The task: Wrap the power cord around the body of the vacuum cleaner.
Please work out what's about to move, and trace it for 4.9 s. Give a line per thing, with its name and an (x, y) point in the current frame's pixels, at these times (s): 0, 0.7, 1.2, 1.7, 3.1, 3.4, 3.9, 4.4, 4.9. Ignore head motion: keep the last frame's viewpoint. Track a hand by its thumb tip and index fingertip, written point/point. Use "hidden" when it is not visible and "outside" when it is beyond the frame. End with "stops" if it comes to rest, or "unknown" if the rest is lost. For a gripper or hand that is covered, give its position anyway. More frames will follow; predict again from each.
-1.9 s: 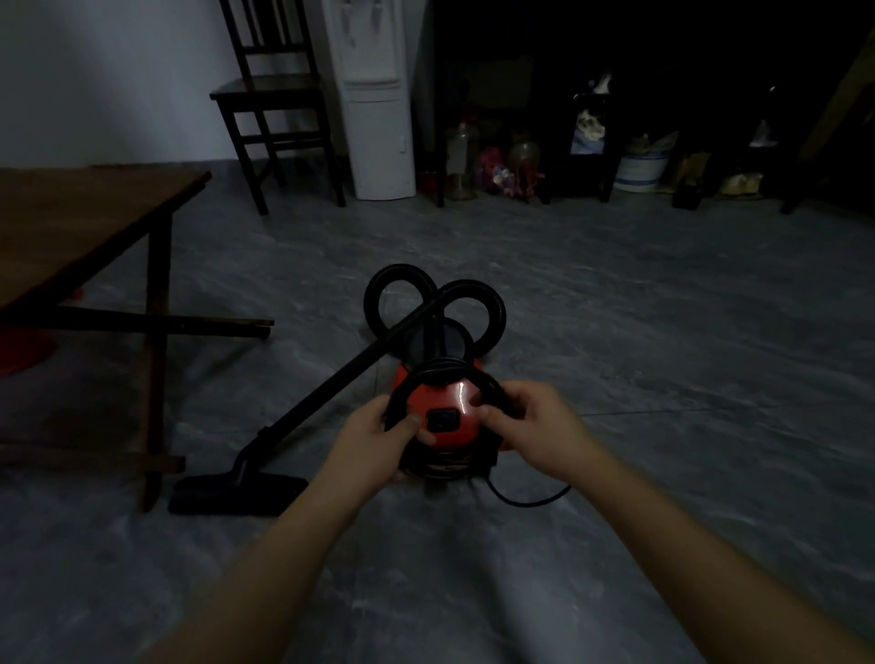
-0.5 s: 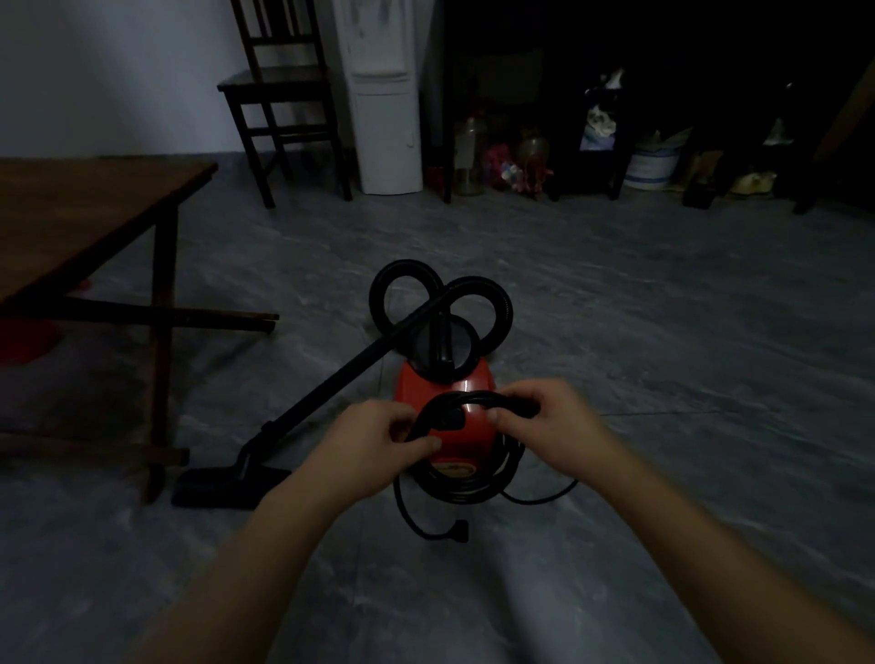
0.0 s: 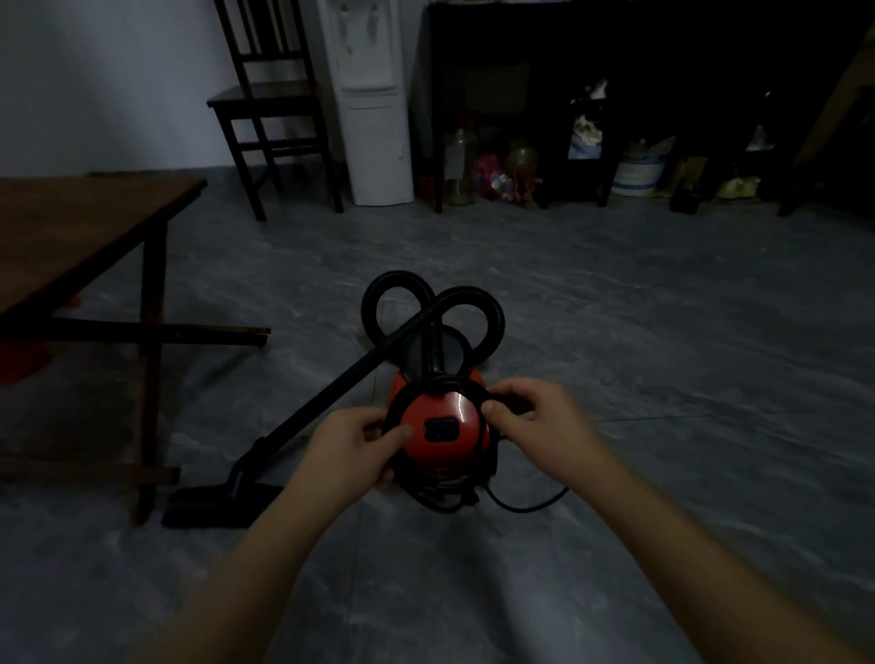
coiled black power cord with plug: (440, 433) (433, 385) (450, 392) (418, 383) (447, 435) (451, 439) (466, 507) (453, 484) (449, 462)
left hand: (408, 428)/(401, 446) (404, 395)/(411, 408) (418, 406)/(425, 416) (390, 397)/(396, 410) (417, 436)/(415, 446) (426, 450)/(412, 445) (458, 484)/(449, 447) (426, 443)/(425, 444) (418, 460)/(411, 455)
right hand: (482, 403)/(476, 399) (481, 451)/(483, 471) (496, 435)/(485, 437) (486, 459)/(479, 448) (490, 412)/(467, 387) (495, 409)/(471, 389) (467, 454)/(440, 449) (454, 444)/(452, 434) (469, 429)/(458, 431)

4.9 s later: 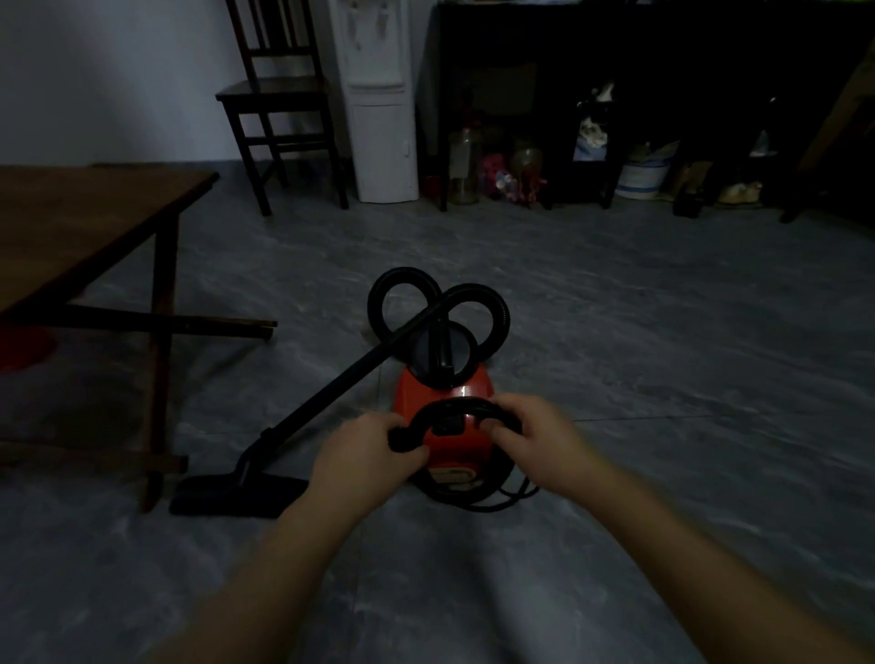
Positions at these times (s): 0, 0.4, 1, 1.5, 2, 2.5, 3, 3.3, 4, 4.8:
coiled black power cord with plug: (461, 452) (460, 482) (454, 446) (457, 453) (459, 464) (458, 438) (470, 471) (466, 461) (462, 460) (474, 435)
left hand: (430, 449)/(423, 445) (446, 453)/(453, 436) (433, 421)/(414, 438) (434, 427)/(442, 425) (432, 455)/(427, 450) (432, 426)/(437, 426) (457, 446)/(437, 393) (436, 422)/(431, 425) (430, 423)/(431, 432) (446, 418)/(452, 423)
right hand: (481, 421)/(470, 422) (457, 444)/(459, 457) (470, 414)/(460, 407) (462, 434)/(458, 418) (475, 432)/(463, 427) (484, 414)/(468, 399) (484, 440)/(467, 440) (478, 425)/(462, 423) (478, 428)/(473, 423) (501, 512)/(503, 520)

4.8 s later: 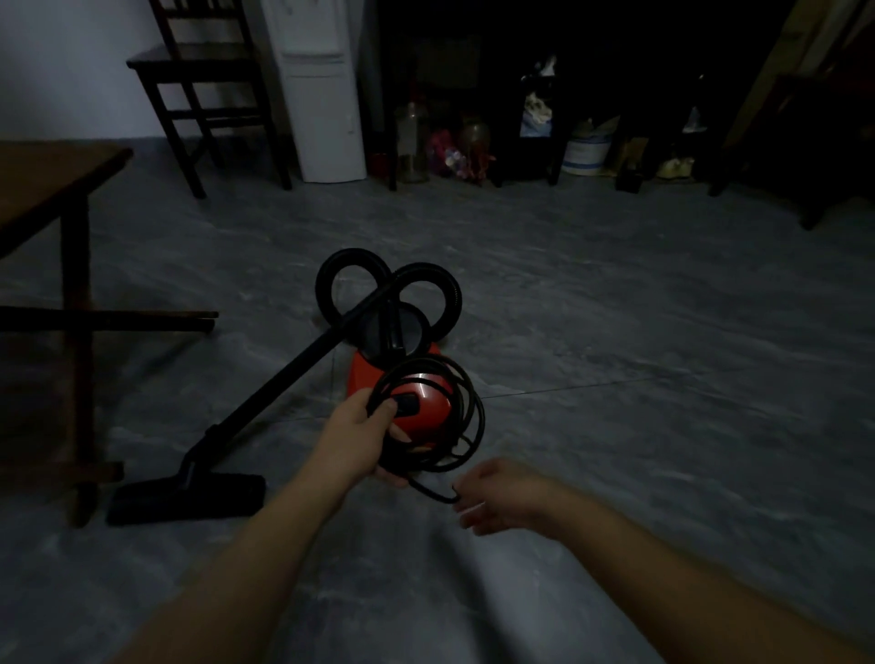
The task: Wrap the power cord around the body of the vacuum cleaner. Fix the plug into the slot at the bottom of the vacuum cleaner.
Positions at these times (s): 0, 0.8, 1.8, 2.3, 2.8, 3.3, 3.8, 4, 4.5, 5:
coiled black power cord with plug: (425, 413) (413, 440) (431, 501) (431, 509) (427, 486) (426, 481) (424, 461) (423, 464) stops
left hand: (394, 399)/(401, 403) (384, 418)/(386, 422) (408, 490)/(406, 483) (419, 483)/(419, 483) (410, 470)/(408, 452) (398, 474)/(404, 469) (404, 448)/(398, 437) (405, 448)/(400, 441) (402, 448)/(399, 446) (406, 456)/(390, 446)
right hand: (455, 487)/(458, 494) (462, 427)/(443, 422) (450, 489)/(456, 478) (457, 496)/(463, 473) (452, 469)/(460, 466) (438, 467)/(445, 462) (446, 446)/(443, 449) (447, 449)/(447, 451) (435, 440)/(435, 440) (432, 429)/(437, 440)

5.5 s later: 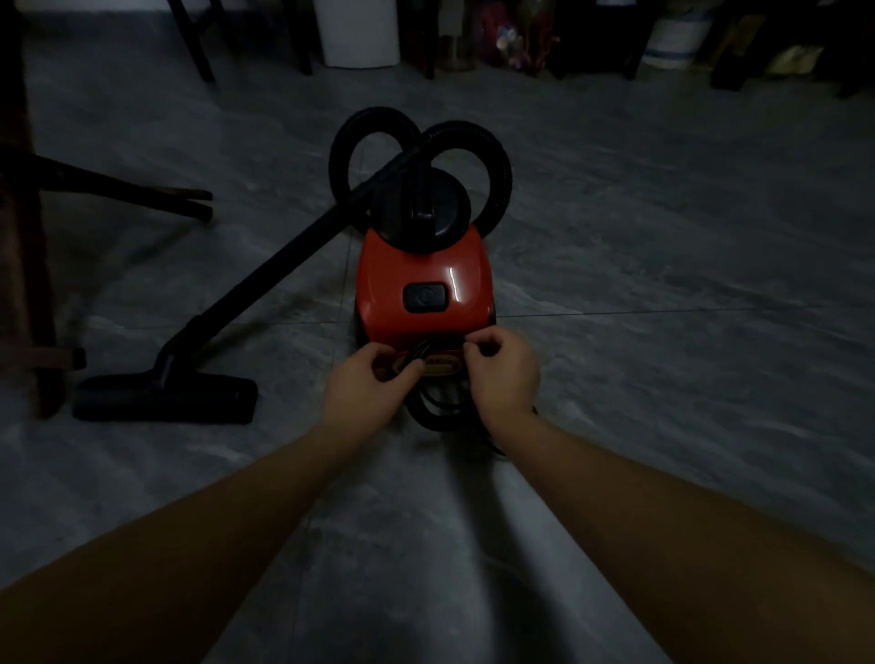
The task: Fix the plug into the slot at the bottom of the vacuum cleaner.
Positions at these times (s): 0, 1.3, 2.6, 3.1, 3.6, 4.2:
left hand: (418, 362)/(397, 352) (420, 362)/(401, 350) (421, 346)/(401, 338) (421, 344)/(400, 335) (415, 358)/(401, 342) (421, 347)/(410, 346)
right hand: (472, 343)/(466, 340) (465, 380)/(464, 344) (465, 349)/(463, 331) (467, 364)/(466, 331) (467, 370)/(467, 332) (472, 331)/(466, 329)

